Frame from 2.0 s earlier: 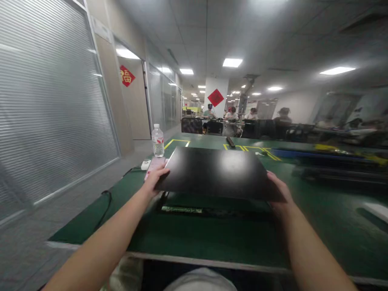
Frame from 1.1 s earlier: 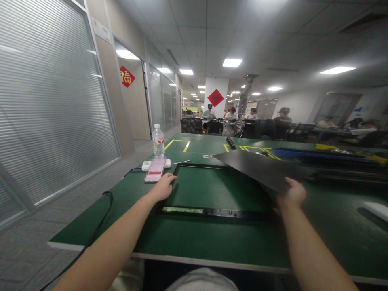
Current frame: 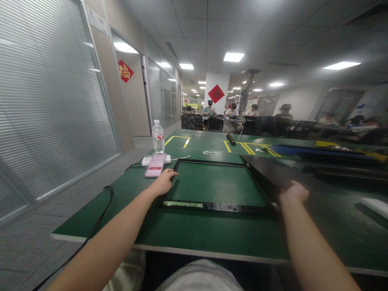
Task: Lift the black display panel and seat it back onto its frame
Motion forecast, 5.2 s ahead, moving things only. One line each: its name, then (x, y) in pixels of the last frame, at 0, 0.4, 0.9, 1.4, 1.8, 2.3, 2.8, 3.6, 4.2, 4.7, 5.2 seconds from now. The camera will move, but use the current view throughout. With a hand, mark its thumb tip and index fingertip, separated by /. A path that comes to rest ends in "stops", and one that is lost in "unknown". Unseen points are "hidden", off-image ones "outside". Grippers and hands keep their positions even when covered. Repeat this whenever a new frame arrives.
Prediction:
black display panel: (285, 172) (283, 172) (279, 170) (264, 169) (249, 169) (232, 168) (219, 171) (207, 172) (214, 174) (215, 175) (217, 176)
left hand: (169, 183)/(178, 176) (169, 183)/(178, 176) (170, 183)/(179, 176) (173, 176)/(179, 170) (177, 168)/(177, 163) (178, 168)/(179, 165) (174, 168)/(176, 166) (168, 163)/(170, 160) (178, 173)/(178, 167) (180, 176)/(177, 170) (180, 177)/(177, 171)
right hand: (288, 183)/(298, 183) (283, 187)/(289, 184) (284, 181)/(292, 179) unknown

